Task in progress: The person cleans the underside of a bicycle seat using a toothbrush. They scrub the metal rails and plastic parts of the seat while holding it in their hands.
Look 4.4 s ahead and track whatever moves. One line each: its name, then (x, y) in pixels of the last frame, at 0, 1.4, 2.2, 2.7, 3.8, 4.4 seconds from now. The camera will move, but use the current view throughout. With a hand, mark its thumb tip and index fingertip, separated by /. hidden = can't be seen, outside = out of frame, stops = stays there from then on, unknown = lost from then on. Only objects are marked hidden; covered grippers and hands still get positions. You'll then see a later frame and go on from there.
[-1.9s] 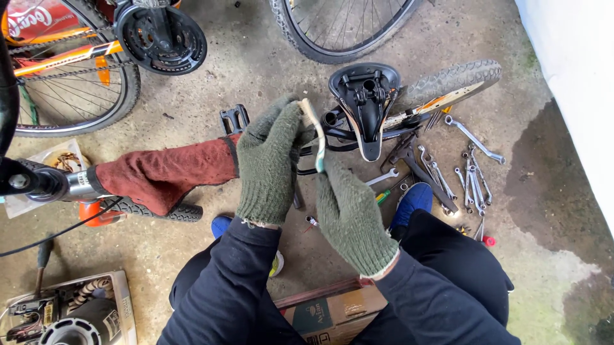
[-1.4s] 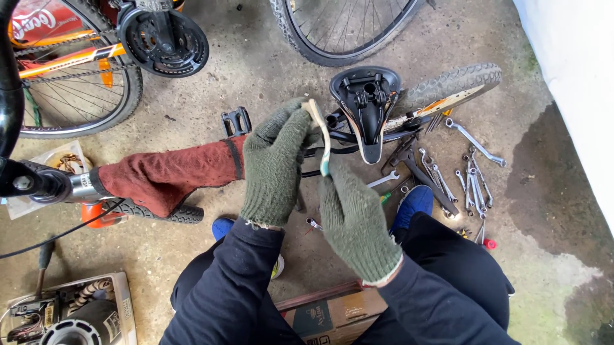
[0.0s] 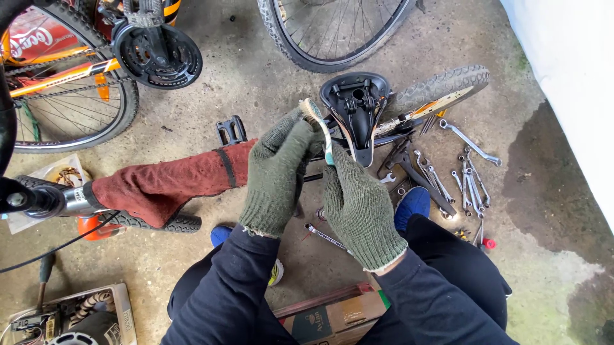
white and teal toothbrush: (327, 137) (322, 144) (326, 134) (323, 145) (358, 125) (344, 140)
left hand: (301, 126)/(298, 114) (301, 124)/(304, 114) (311, 124)/(310, 115) (305, 123)/(307, 113) (310, 125)/(317, 106) (319, 125)/(290, 89)
right hand: (319, 178)/(330, 153) (319, 189)/(321, 161) (325, 180)/(323, 152) (323, 191)/(322, 163) (357, 160)/(358, 137) (344, 176)/(345, 159)

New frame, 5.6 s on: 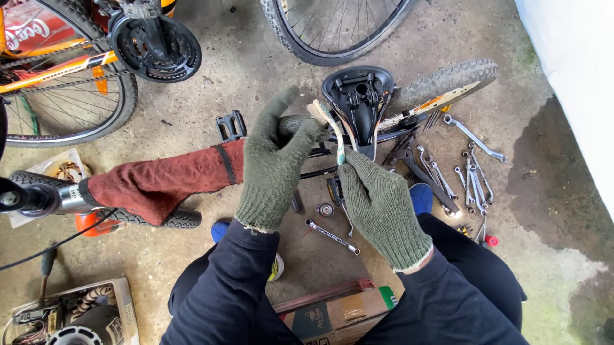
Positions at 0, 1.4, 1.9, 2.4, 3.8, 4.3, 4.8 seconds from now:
white and teal toothbrush: (340, 139) (363, 148) (345, 141) (340, 143) (343, 154) stops
left hand: (313, 124)/(291, 91) (346, 166)/(340, 113) (317, 145)/(288, 84) (311, 135)/(281, 84) (315, 159)/(296, 97) (311, 157)/(296, 94) (309, 159)/(295, 98)
right hand: (344, 173)/(342, 162) (351, 170)/(363, 146) (355, 177)/(356, 158) (352, 180)/(353, 159) (365, 187)/(361, 166) (368, 186)/(361, 165) (363, 189)/(359, 168)

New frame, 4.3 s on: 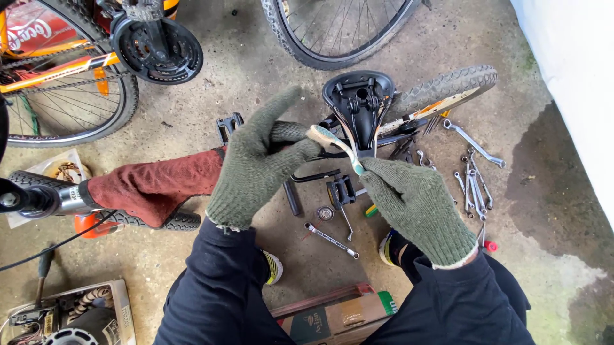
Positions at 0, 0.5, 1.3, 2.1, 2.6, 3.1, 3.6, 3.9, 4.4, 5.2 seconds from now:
small metal nut: hidden hidden hidden hidden (305, 128) (312, 124) (318, 120) hidden hidden hidden
left hand: (313, 158)/(299, 95) (311, 159)/(298, 99) (318, 163)/(307, 106) (315, 162)/(305, 104) (305, 141)/(289, 94) (333, 144)/(338, 125) (310, 132)/(317, 113) (321, 137)/(326, 117) (329, 143)/(333, 127) (324, 141)/(327, 126)
right hand: (370, 187)/(363, 166) (365, 190)/(361, 169) (368, 192)/(365, 171) (373, 195)/(368, 174) (370, 196)/(370, 174) (357, 186)/(360, 164) (352, 192)/(357, 171) (350, 191)/(352, 172) (348, 191)/(350, 172) (342, 195)/(342, 177)

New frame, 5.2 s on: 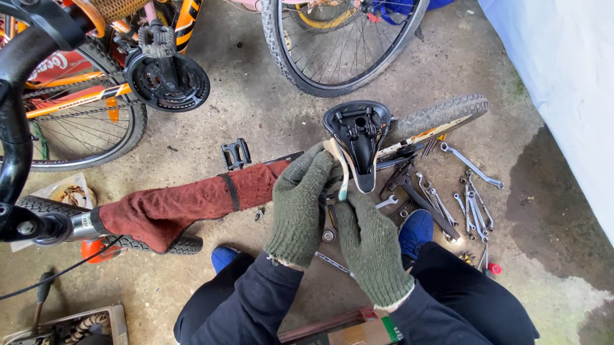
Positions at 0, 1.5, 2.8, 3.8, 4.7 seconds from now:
white and teal toothbrush: (344, 171) (354, 168) (353, 173) (402, 205) (362, 230)
small metal nut: hidden hidden hidden (317, 143) (333, 144)
left hand: (322, 162)/(325, 146) (333, 164)/(338, 148) (335, 167)/(336, 144) (312, 146)/(311, 135) (328, 149)/(325, 138)
right hand: (340, 213)/(341, 196) (347, 213)/(349, 196) (352, 219)/(353, 193) (392, 211)/(397, 208) (403, 191)/(407, 184)

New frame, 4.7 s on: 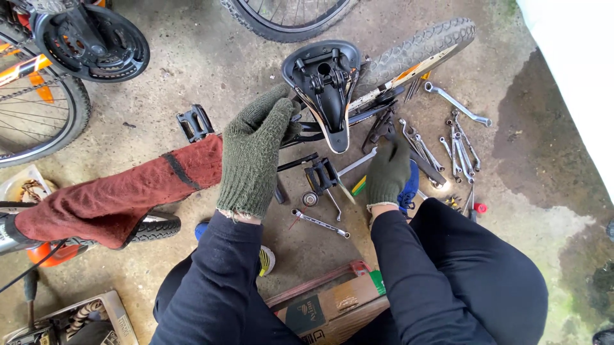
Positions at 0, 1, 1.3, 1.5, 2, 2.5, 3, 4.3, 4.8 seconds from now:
black bicycle seat: (323, 85) (324, 82) (325, 82) (325, 83) (327, 96) (305, 265) (293, 261) (298, 239) (297, 241)
small metal nut: (293, 97) (293, 94) (294, 95) (290, 96) (296, 106) hidden hidden hidden (286, 231)
left hand: (286, 103)/(284, 90) (291, 99)/(288, 89) (291, 98)/(287, 86) (288, 98)/(284, 81) (293, 121)/(292, 93) (304, 280)/(305, 259) (281, 245)/(275, 228) (285, 237)/(278, 212) (280, 247)/(284, 218)
right hand: (387, 143)/(391, 135) (312, 101)/(348, 58) (317, 97)/(343, 66) (318, 98)/(341, 70) (309, 108)/(347, 80) (308, 244)/(337, 208) (292, 250)/(312, 215) (294, 245)/(314, 212) (298, 243)/(315, 210)

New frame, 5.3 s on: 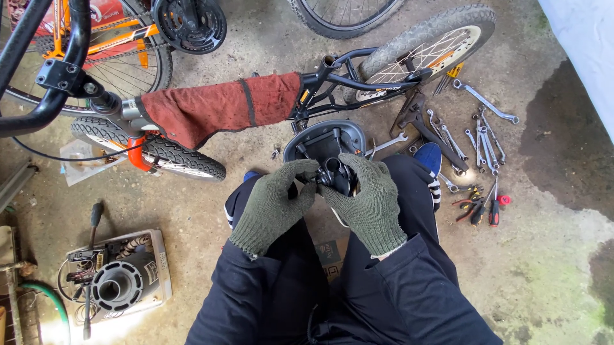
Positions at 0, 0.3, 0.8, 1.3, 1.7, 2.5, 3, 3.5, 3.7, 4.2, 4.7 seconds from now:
black bicycle seat: (328, 163) (327, 161) (330, 163) (325, 193) (332, 198) (328, 199) stops
left hand: (309, 192)/(310, 167) (320, 187)/(313, 165) (311, 185)/(311, 164) (316, 210)/(314, 189) (310, 215)/(318, 194) (313, 225)/(317, 203) stops
right hand: (325, 191)/(342, 158) (322, 191)/(341, 155) (322, 189)/(346, 153) (329, 210)/(343, 181) (361, 212)/(353, 190) (357, 210)/(351, 191) stops

